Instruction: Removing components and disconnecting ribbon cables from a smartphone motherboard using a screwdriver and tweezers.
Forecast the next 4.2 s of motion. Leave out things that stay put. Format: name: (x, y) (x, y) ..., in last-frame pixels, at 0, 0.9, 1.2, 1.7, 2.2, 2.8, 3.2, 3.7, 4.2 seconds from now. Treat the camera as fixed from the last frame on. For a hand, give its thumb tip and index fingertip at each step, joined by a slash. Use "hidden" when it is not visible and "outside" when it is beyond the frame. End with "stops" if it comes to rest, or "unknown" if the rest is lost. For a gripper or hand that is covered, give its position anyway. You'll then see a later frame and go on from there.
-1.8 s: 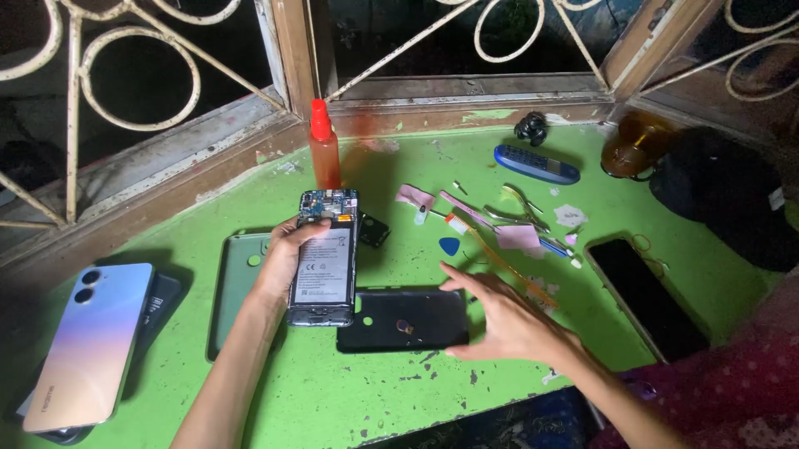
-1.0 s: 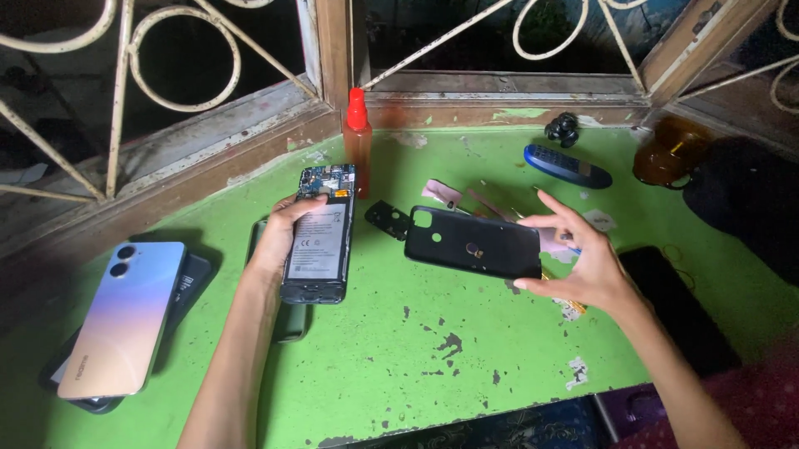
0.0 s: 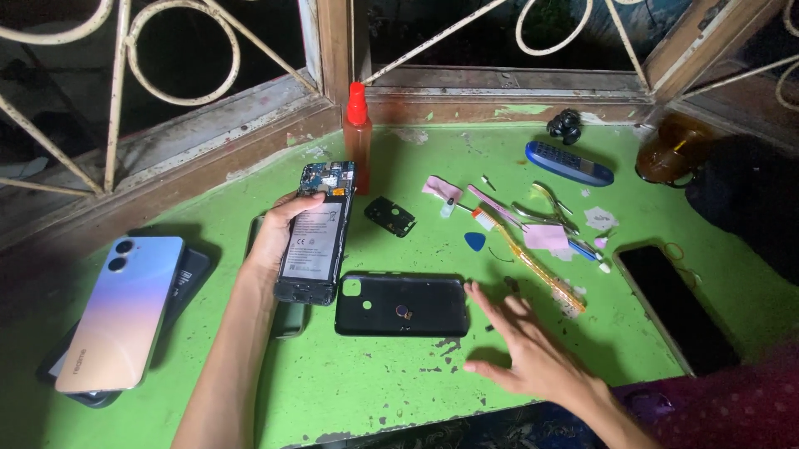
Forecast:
opened smartphone with exposed motherboard and battery: (316, 233) (378, 279) (390, 285) (386, 276) (390, 282) (390, 279) (389, 282) stops
small black precision screwdriver: (496, 286) (499, 283) (493, 278) (482, 268) (485, 204) (476, 218) (472, 222) (473, 223) (473, 230)
left hand: (321, 199)/(328, 206) (394, 254)/(397, 251) (412, 260)/(406, 262) (404, 247)/(400, 252) (414, 257)/(406, 260) (415, 254)/(405, 260) (413, 253)/(408, 259) (413, 254)/(409, 258) (419, 255)/(417, 261)
right hand: (466, 370)/(475, 289) (493, 314)/(475, 265) (470, 254)/(460, 237) (478, 278)/(475, 263) (485, 212)/(487, 190) (481, 225)/(490, 207) (477, 228)/(483, 212) (480, 228)/(485, 211) (466, 236)/(478, 219)

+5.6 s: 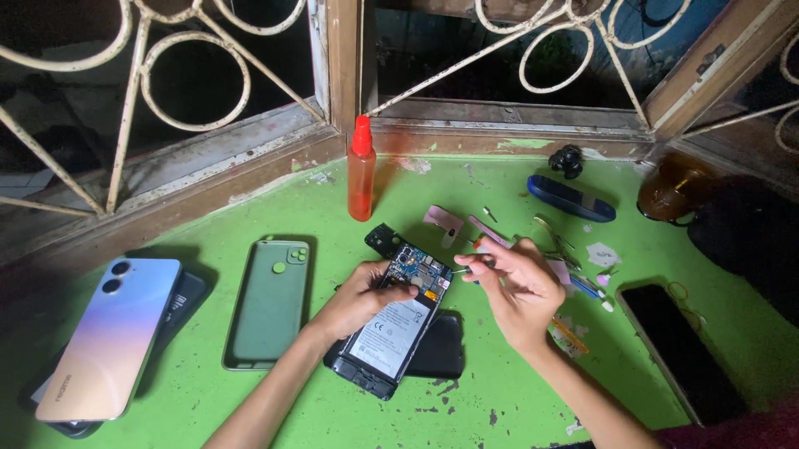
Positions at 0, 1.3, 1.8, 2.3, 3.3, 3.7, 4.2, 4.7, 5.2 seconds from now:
opened smartphone with exposed motherboard and battery: (393, 322) (394, 320) (369, 296) (370, 299) (379, 313) (396, 332) stops
small black precision screwdriver: (473, 262) (477, 253) (459, 265) (437, 301) (484, 265) (484, 270) (483, 272) (482, 275) (478, 277)
left hand: (416, 291)/(410, 296) (414, 290)/(407, 297) (389, 264)/(381, 270) (387, 268)/(396, 258) (397, 280)/(397, 261) (412, 298)/(416, 282) (418, 298)/(423, 289) (423, 300)/(426, 302) (421, 301)/(414, 278)
right hand: (475, 270)/(482, 243) (484, 259)/(488, 238) (461, 262)/(463, 236) (433, 301)/(434, 288) (483, 265)/(498, 244) (479, 276)/(503, 257) (477, 278)/(499, 260) (479, 279)/(500, 260) (474, 282)/(493, 267)

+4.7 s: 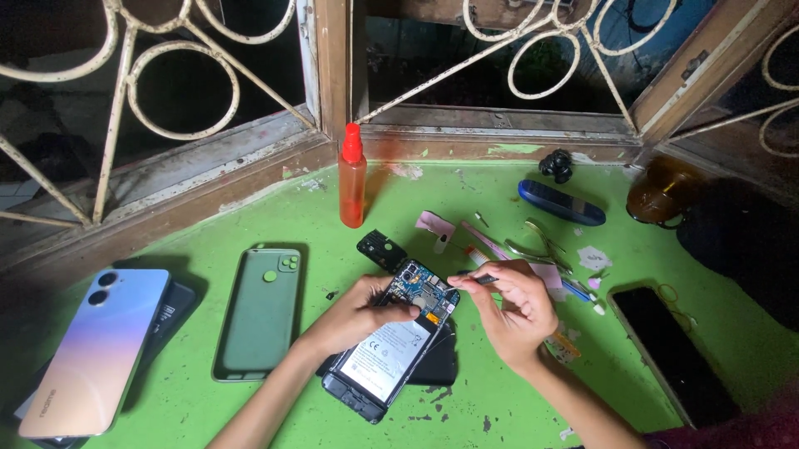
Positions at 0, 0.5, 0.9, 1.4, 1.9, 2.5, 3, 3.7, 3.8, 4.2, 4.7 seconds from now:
opened smartphone with exposed motherboard and battery: (391, 342) (390, 340) (386, 340) (390, 338) (390, 341) (391, 339) (392, 340) (392, 342) (392, 343) (388, 335) (370, 315)
small black precision screwdriver: (473, 282) (469, 285) (466, 285) (463, 282) (465, 281) (468, 280) (469, 282) (464, 279) (464, 279) (489, 256) (441, 280)
left hand: (415, 308)/(418, 309) (413, 308)/(406, 285) (414, 310)/(423, 298) (412, 306)/(414, 293) (417, 310)/(424, 304) (411, 304)/(390, 272) (412, 306)/(392, 274) (413, 308)/(413, 291) (413, 309)/(399, 279) (409, 300)/(415, 294) (391, 279)/(390, 286)
right hand: (470, 286)/(491, 267) (465, 289)/(484, 274) (449, 298)/(477, 281) (455, 294)/(471, 278) (468, 289)/(476, 269) (466, 289)/(485, 264) (467, 285)/(481, 277) (470, 285)/(475, 271) (449, 293)/(476, 270) (479, 263)/(496, 231) (437, 286)/(432, 274)

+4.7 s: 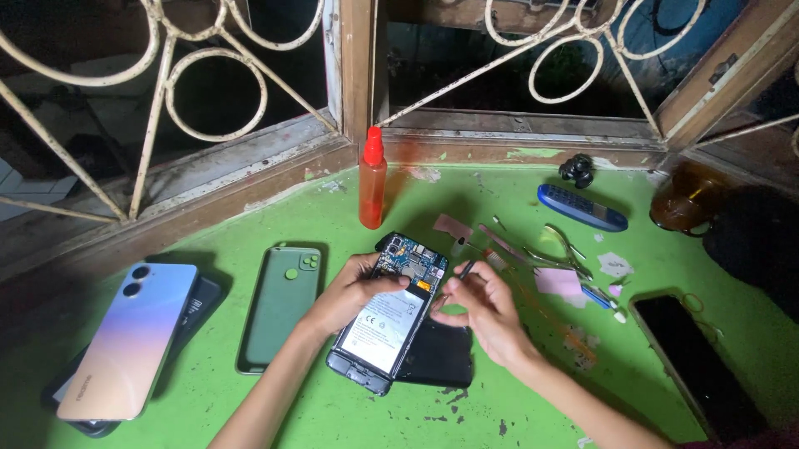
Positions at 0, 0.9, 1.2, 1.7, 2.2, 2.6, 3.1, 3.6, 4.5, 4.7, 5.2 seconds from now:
opened smartphone with exposed motherboard and battery: (387, 314) (389, 327) (398, 346) (405, 353) (403, 352) (403, 354) (406, 357) (406, 356) (408, 357) (408, 358) (409, 348)
small black precision screwdriver: (457, 282) (492, 262) (486, 263) (483, 268) (476, 282) (470, 295) (466, 300) (467, 296) (466, 289) (463, 296) (448, 283)
left hand: (409, 280)/(408, 286) (412, 295)/(418, 295) (416, 309)/(412, 292) (425, 328)/(417, 302) (432, 327)/(415, 291) (433, 328)/(433, 311) (439, 331)/(444, 324) (438, 330)/(445, 327) (438, 328)/(418, 291) (440, 330)/(448, 323) (444, 313)/(436, 317)
right hand: (453, 287)/(448, 276) (484, 270)/(492, 242) (482, 270)/(505, 232) (479, 278)/(506, 247) (470, 291)/(492, 268) (462, 302)/(483, 292) (459, 308)/(472, 298) (453, 310)/(475, 294) (473, 297)/(472, 282) (454, 306)/(472, 299) (462, 286)/(438, 279)

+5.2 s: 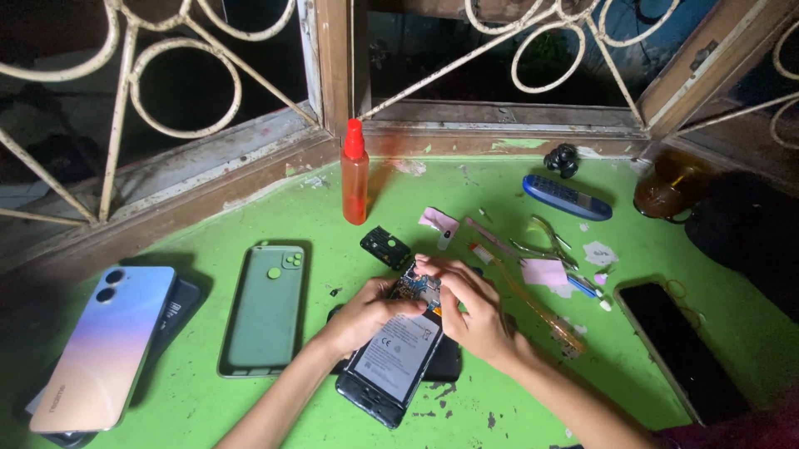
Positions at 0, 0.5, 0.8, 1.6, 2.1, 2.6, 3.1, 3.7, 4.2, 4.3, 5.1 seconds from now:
opened smartphone with exposed motherboard and battery: (396, 344) (397, 348) (396, 348) (399, 352) (399, 353) (393, 351) (389, 342) (348, 293) (352, 299) (352, 300) (381, 358)
small black precision screwdriver: (433, 278) (442, 277) (440, 273) (443, 280) (445, 275) (434, 282) (470, 254) (412, 308) (412, 309) (408, 310) (461, 257)
left hand: (430, 308)/(423, 313) (417, 311)/(416, 293) (422, 310)/(413, 287) (426, 316)/(420, 308) (433, 317)/(422, 302) (423, 312)/(419, 300) (415, 307)/(416, 302) (357, 259)/(366, 250) (364, 264)/(372, 254) (365, 267)/(373, 255) (415, 324)/(410, 333)
right hand: (447, 280)/(422, 274) (437, 284)/(440, 268) (440, 282)/(438, 260) (445, 285)/(451, 271) (436, 289)/(445, 260) (435, 290)/(432, 260) (454, 270)/(478, 216) (408, 322)/(407, 279) (409, 320)/(405, 281) (406, 322)/(401, 283) (452, 266)/(478, 220)

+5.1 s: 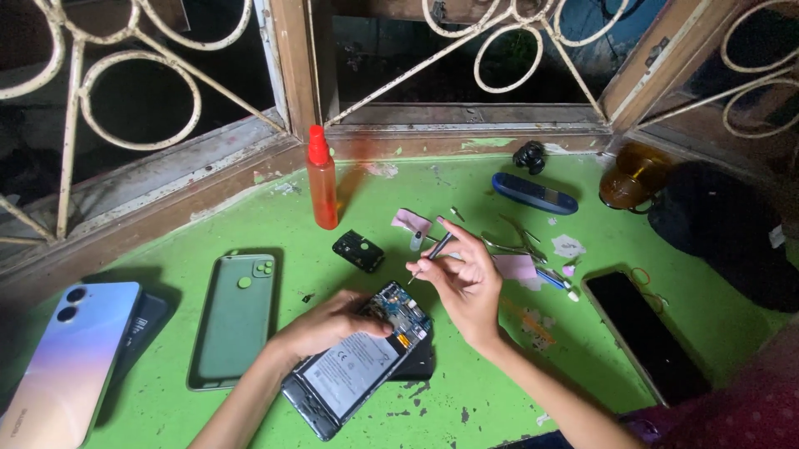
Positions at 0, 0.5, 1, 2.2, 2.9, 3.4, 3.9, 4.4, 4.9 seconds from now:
opened smartphone with exposed motherboard and battery: (357, 360) (362, 367) (365, 369) (370, 371) (372, 371) stops
small black precision screwdriver: (431, 257) (424, 264) (422, 277) (423, 279) (423, 278) (421, 279) (420, 279) (417, 278) (420, 271)
left hand: (390, 324)/(385, 334) (395, 335)/(393, 340) (395, 339)/(394, 343) (406, 339)/(398, 324) (407, 340)/(400, 339) (407, 335)/(400, 337) (411, 338)/(404, 342) stops
right hand: (423, 266)/(446, 220) (415, 275)/(436, 232) (422, 279)/(426, 262) (419, 284)/(424, 269) (421, 285)/(429, 266) (420, 284)/(423, 267) (427, 279)/(429, 257) (422, 279)/(419, 255) (416, 282)/(426, 243)

